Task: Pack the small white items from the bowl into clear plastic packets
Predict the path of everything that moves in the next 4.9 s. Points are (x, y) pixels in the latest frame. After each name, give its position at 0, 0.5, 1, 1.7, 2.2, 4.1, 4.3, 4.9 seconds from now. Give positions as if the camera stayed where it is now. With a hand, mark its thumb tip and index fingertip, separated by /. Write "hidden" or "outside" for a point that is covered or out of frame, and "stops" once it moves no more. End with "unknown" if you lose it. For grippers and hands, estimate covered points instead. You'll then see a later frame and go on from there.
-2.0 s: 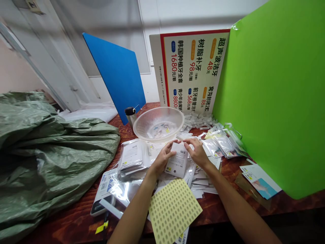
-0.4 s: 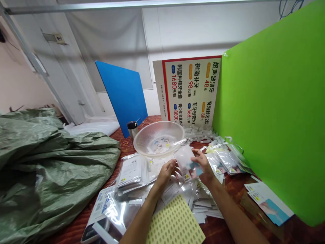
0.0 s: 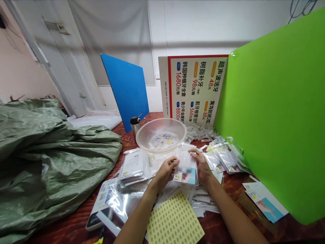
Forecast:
clear packet with white and teal card: (185, 166) (185, 167) (185, 167) (213, 155) (230, 149) (235, 149) stops
left hand: (181, 160)/(181, 164) (181, 160)/(181, 162) (181, 160)/(181, 160) (173, 153)/(176, 152) (173, 154)/(179, 156) (173, 154)/(180, 161) stops

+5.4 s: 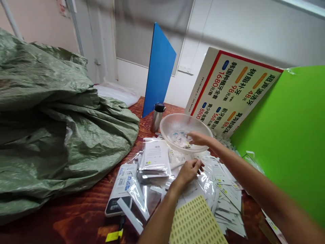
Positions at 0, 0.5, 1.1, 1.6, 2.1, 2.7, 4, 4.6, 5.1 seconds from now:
clear packet with white and teal card: hidden hidden hidden hidden (211, 171) (216, 161) (196, 148) (200, 156) (203, 155)
yellow sticker sheet: (196, 224) (196, 224) (188, 227) (187, 221) (191, 205) (192, 201) (205, 205) stops
handful of small white items: (189, 138) (235, 161) (216, 165) (214, 167) (219, 167) (233, 164) (212, 159) (220, 159) (231, 168)
left hand: (202, 160)/(204, 167) (200, 163)/(199, 171) (207, 202)/(211, 174) (204, 191)/(205, 170) (201, 176)/(202, 170) (201, 173)/(200, 167) (198, 151)/(194, 148) (203, 160)/(199, 156) (202, 160)/(200, 160)
right hand: (190, 143)/(187, 142) (227, 154)/(224, 158) (211, 165)/(212, 165) (208, 171)/(211, 169) (211, 169)/(213, 169) (227, 161)/(228, 162) (212, 167)/(210, 152) (215, 169)/(219, 150) (222, 164)/(223, 166)

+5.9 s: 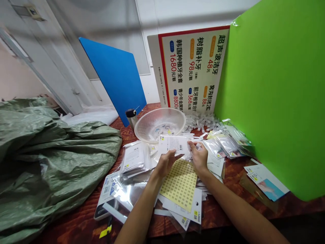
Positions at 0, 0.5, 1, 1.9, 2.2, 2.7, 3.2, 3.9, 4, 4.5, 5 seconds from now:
clear packet with white and teal card: (174, 146) (164, 142) (171, 143) (167, 142) (169, 142) (170, 143) (162, 141) (168, 142) (169, 142) (169, 142) (173, 144)
handful of small white items: (198, 146) (193, 146) (193, 145) (193, 150) (196, 146) (192, 148) (190, 147) (188, 146) hidden hidden hidden
left hand: (177, 149)/(181, 144) (170, 144)/(170, 137) (175, 147)/(178, 142) (169, 143)/(175, 140) (170, 143)/(177, 142) (171, 143)/(177, 141) (163, 140)/(170, 135) (166, 141)/(177, 139) (167, 141)/(177, 140) (170, 142)/(177, 139) (173, 144)/(180, 140)
right hand: (190, 141)/(192, 145) (187, 143)/(184, 139) (186, 145)/(187, 145) (188, 145)/(182, 136) (184, 146)/(189, 145) (184, 146)/(185, 145) (182, 150)/(179, 146) (185, 145)/(186, 144) (183, 146)/(186, 146) (182, 148)/(184, 148) (184, 144)/(185, 141)

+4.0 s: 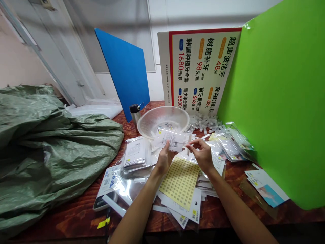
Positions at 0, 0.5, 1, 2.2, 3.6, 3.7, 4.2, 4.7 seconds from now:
clear packet with white and teal card: (172, 140) (172, 140) (176, 142) (176, 140) (181, 140) (180, 139) (170, 134) (171, 135)
left hand: (170, 139)/(180, 139) (173, 140)/(180, 138) (176, 142)/(183, 139) (180, 145)/(183, 141) (174, 140)/(183, 140) (172, 139)/(181, 139) (163, 136)/(172, 134) (163, 136)/(174, 135)
right hand: (186, 145)/(189, 145) (185, 147)/(187, 147) (187, 143)/(188, 141) (190, 144)/(190, 142) (199, 137)/(199, 137) (205, 135)/(205, 136) (197, 145)/(195, 143) (197, 148)/(196, 147)

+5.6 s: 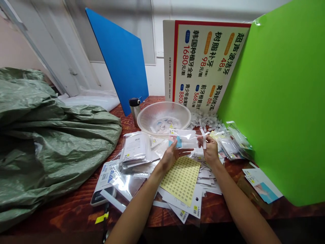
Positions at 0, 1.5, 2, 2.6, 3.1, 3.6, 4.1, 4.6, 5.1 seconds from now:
clear packet with white and teal card: (184, 139) (181, 136) (219, 124) (236, 135) (241, 138) stops
handful of small white items: hidden hidden hidden hidden hidden (154, 130) (180, 101) (188, 119) (196, 139)
left hand: (177, 139)/(189, 140) (174, 136)/(187, 139) (187, 149)/(184, 134) (180, 143)/(182, 135) (184, 146)/(188, 153) (184, 147)/(186, 154) (184, 145)/(189, 151) (184, 144)/(188, 151) (185, 148)/(185, 135)
right hand: (197, 137)/(199, 139) (208, 135)/(197, 134) (225, 123)/(222, 125) (237, 131)/(239, 135) (158, 134)/(157, 130) (160, 138)/(153, 128) (180, 101)/(175, 98) (198, 127)/(199, 128) (190, 133)/(192, 137)

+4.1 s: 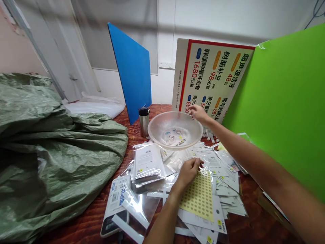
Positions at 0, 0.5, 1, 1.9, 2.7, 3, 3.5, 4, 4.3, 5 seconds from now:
clear packet with white card: hidden hidden hidden hidden hidden hidden hidden (201, 157) (203, 156) (226, 137)
handful of small white items: (192, 112) (200, 130) (211, 151) (207, 165) (198, 159) (203, 162) (220, 150) (214, 154) hidden hidden
left hand: (201, 158)/(205, 165) (201, 157)/(205, 164) (202, 162)/(201, 148) (208, 171)/(207, 167) (200, 163)/(200, 159) (206, 168)/(205, 163) (200, 170)/(197, 160) (199, 168)/(196, 161) stops
right hand: (192, 112)/(187, 108) (206, 138)/(208, 139) (204, 145)/(206, 149) (217, 153)/(207, 151) (203, 159)/(195, 149) (201, 167)/(193, 149) (213, 149)/(212, 151) (207, 158)/(210, 158) (209, 158)/(212, 160) (236, 142)/(237, 146)

